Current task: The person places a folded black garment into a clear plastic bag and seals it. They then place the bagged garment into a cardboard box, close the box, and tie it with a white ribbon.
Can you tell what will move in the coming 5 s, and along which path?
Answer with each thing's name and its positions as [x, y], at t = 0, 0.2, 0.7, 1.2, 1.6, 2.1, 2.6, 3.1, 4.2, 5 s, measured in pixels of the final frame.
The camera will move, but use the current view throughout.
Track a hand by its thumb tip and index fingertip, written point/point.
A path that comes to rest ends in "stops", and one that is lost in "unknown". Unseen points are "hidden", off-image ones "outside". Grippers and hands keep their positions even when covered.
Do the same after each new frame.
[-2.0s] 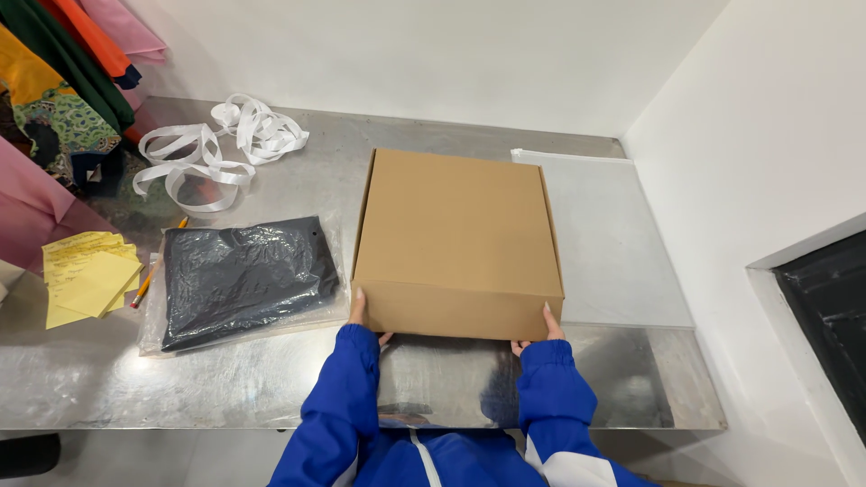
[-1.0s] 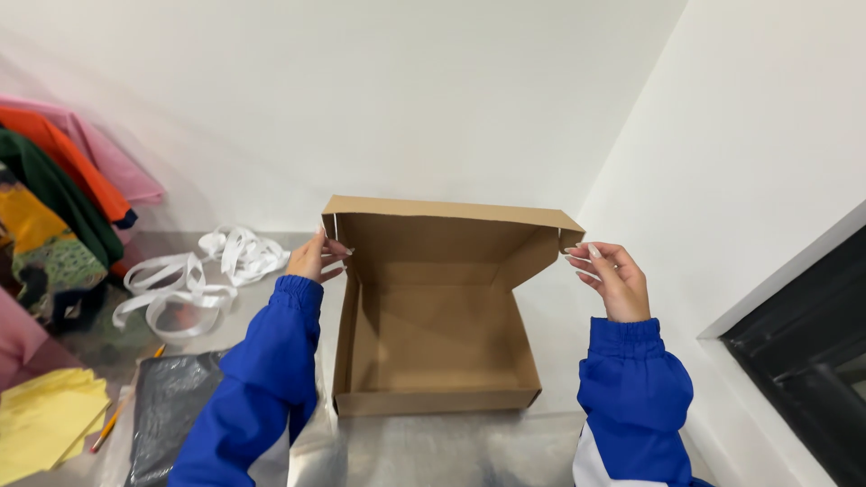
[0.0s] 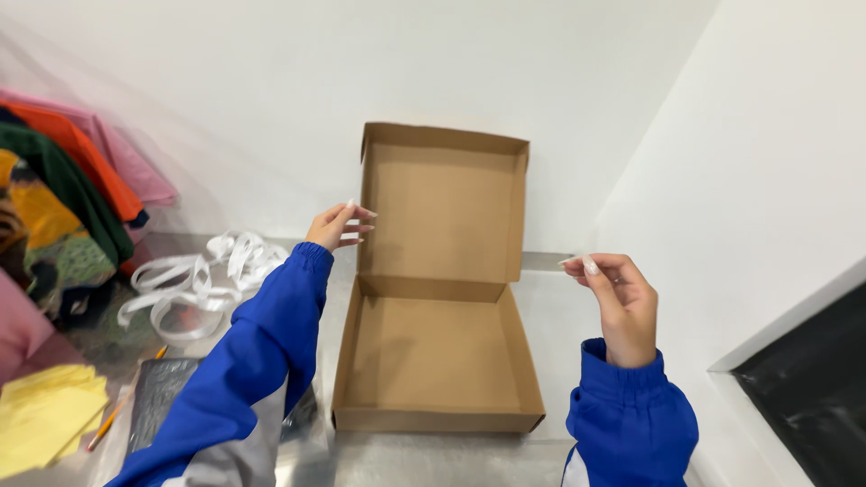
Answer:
black garment in clear plastic bag: [169, 395] [169, 395] [169, 395] [169, 395] [161, 388] [176, 406] [182, 415] [220, 372] [446, 337] [433, 342]
left hand: [351, 204]/[365, 213] [322, 252]/[333, 256] [131, 402]/[121, 422] [132, 454]/[127, 468] [158, 434]/[129, 454] [169, 415]/[159, 426] [110, 460]/[100, 470] [130, 399]/[124, 404] [373, 341]/[371, 332] [335, 353]/[337, 335]
right hand: [586, 265]/[578, 266] [541, 294]/[543, 317] [343, 356]/[356, 375] [286, 430]/[298, 425] [291, 412]/[327, 398] [318, 392]/[355, 388] [308, 384]/[330, 394] [350, 346]/[351, 355] [516, 337]/[520, 340] [521, 343]/[524, 330]

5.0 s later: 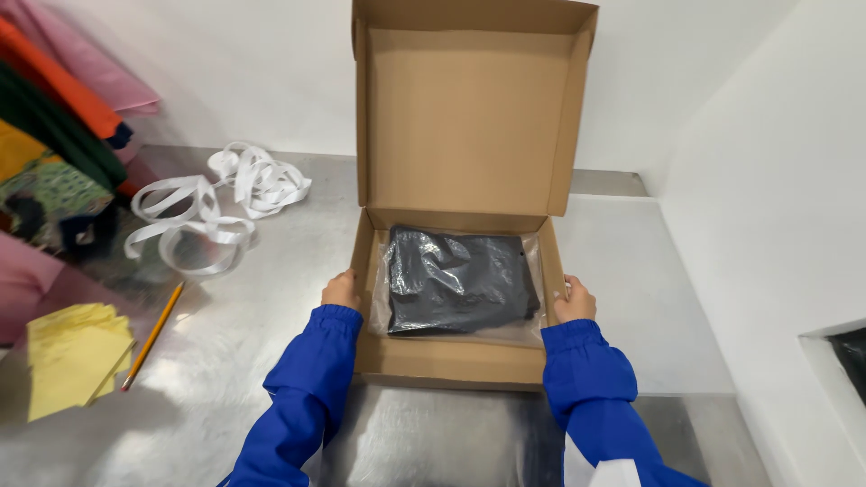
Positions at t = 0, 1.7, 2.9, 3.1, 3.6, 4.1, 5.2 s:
brown cardboard box: [463, 237] [404, 291] [398, 316] [394, 317] [398, 313] [399, 315] [403, 300]
left hand: [352, 296]/[354, 276] [301, 266]/[302, 260] [294, 337]/[279, 360] [275, 352]/[280, 352] [283, 344]/[286, 353] [279, 348]/[282, 365] [345, 392]/[297, 358]
right hand: [557, 291]/[561, 276] [535, 337]/[529, 294] [500, 354]/[510, 326] [502, 354]/[507, 331] [497, 351]/[509, 326] [488, 358]/[534, 340] [433, 390]/[453, 365]

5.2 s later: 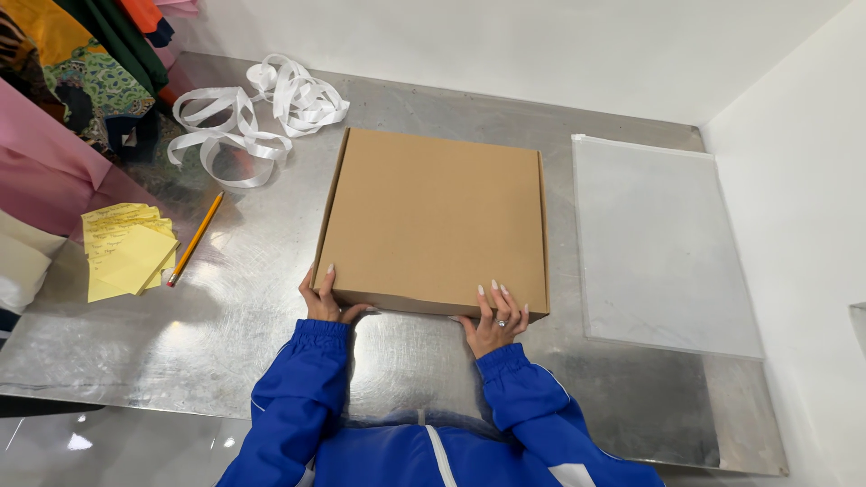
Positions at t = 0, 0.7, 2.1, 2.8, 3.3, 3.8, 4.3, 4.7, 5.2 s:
white satin ribbon: [307, 99] [307, 99] [303, 120] [429, 214] [416, 229] [392, 216] [391, 218] [441, 225] [440, 226]
left hand: [371, 306]/[329, 268] [288, 240]/[286, 242] [381, 199]/[384, 184] [387, 219]/[393, 209] [433, 264]/[432, 264] [207, 196]/[213, 193] [345, 226]/[342, 228] [370, 228]/[367, 235] [346, 213]/[352, 221]
right hand: [456, 314]/[479, 289] [352, 226]/[366, 197] [381, 183]/[380, 170] [662, 237]/[669, 238] [444, 247]/[437, 224] [607, 220]/[605, 236] [483, 236]/[495, 239] [667, 232]/[696, 234] [537, 245]/[570, 214]

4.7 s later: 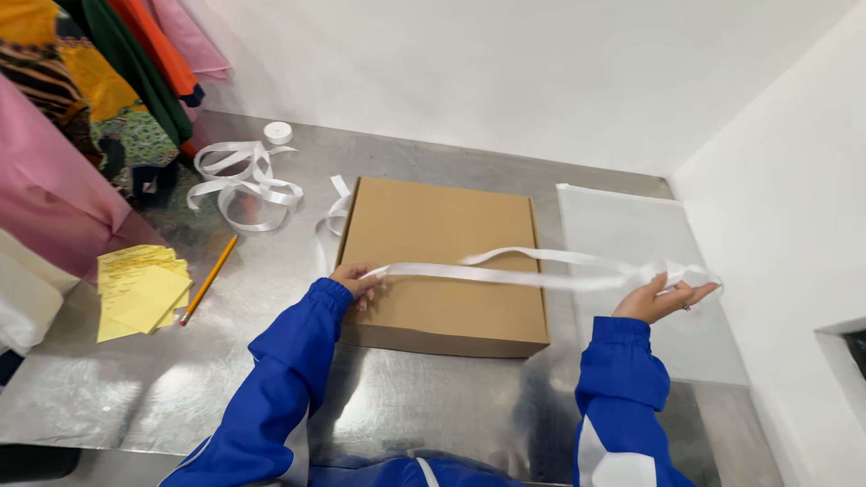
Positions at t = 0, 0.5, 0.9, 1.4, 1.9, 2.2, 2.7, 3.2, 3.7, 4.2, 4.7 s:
white satin ribbon: [453, 272] [451, 273] [430, 273] [440, 282] [472, 282] [468, 259] [459, 273] [459, 270] [450, 253] [445, 263] [457, 232]
left hand: [383, 276]/[380, 282] [361, 261]/[365, 269] [411, 276]/[408, 281] [392, 273]/[377, 252] [441, 288]/[442, 282] [391, 249]/[388, 250] [357, 253]/[368, 246] [376, 256]/[369, 263] [347, 237]/[343, 248] [347, 257]/[347, 267] [349, 246]/[356, 247]
right hand: [656, 277]/[682, 279] [540, 290]/[568, 262] [442, 288]/[443, 282] [492, 277]/[491, 271] [505, 283]/[507, 274] [546, 270]/[547, 271] [569, 278]/[561, 283] [547, 290]/[543, 294] [551, 268]/[553, 274] [545, 293]/[547, 294] [547, 275]/[541, 272]

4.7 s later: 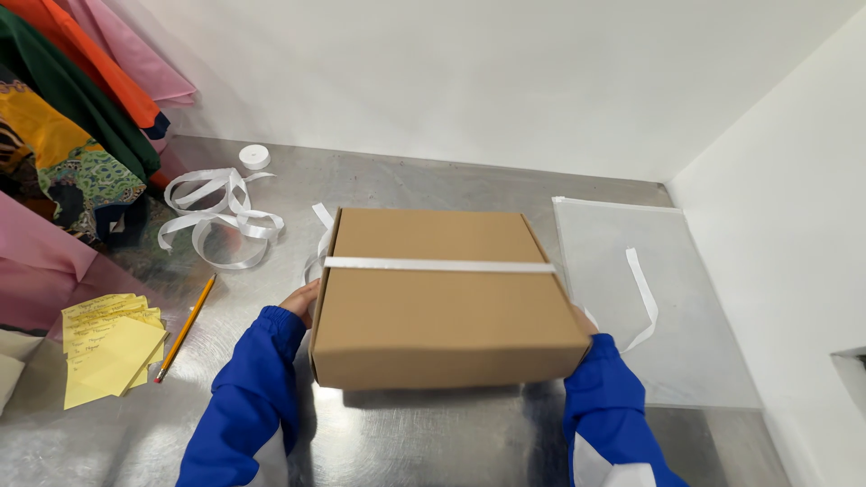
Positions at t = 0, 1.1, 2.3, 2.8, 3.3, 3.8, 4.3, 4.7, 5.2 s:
brown cardboard box: [444, 295] [445, 184] [442, 164] stops
white satin ribbon: [440, 265] [447, 239] [457, 234] [410, 228] [233, 264] [202, 287] [385, 275] [453, 301] [470, 311]
left hand: [327, 279]/[335, 278] [440, 232]/[434, 228] [459, 241]/[456, 235] [389, 209]/[393, 206] [184, 208]/[181, 196] [180, 249]/[168, 230] [395, 292]/[400, 277] [453, 287]/[461, 283] [476, 306]/[472, 290]
right hand: [539, 299]/[533, 293] [465, 228]/[470, 235] [486, 211]/[491, 213] [551, 218]/[557, 222] [596, 223]/[586, 216] [590, 235]/[576, 225] [537, 266]/[527, 259] [481, 295]/[472, 281] [490, 283]/[476, 286]

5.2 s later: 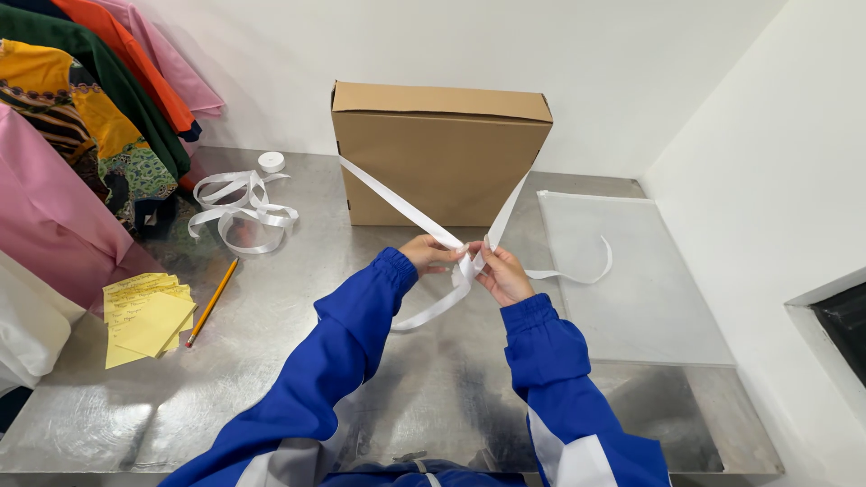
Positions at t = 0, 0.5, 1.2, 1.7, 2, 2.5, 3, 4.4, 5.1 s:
brown cardboard box: [437, 153] [437, 153] [437, 153] [437, 153] [437, 153] [437, 153] [445, 153] [453, 209] [446, 178]
white satin ribbon: [465, 262] [466, 252] [454, 250] [451, 215] [442, 190] [434, 195] [436, 184] [438, 260] [439, 219]
left hand: [469, 252]/[466, 244] [479, 240]/[477, 236] [466, 257]/[456, 250] [430, 210]/[425, 204] [410, 174]/[410, 172] [444, 154]/[437, 143] [454, 128]/[442, 110] [466, 202]/[455, 191] [456, 159]/[447, 148]
right hand: [481, 239]/[470, 245] [460, 245]/[459, 245] [465, 247]/[460, 248] [471, 236]/[470, 236] [458, 226]/[458, 226] [443, 236]/[443, 237] [440, 232]/[439, 236] [439, 247]/[450, 239] [441, 239]/[446, 236]

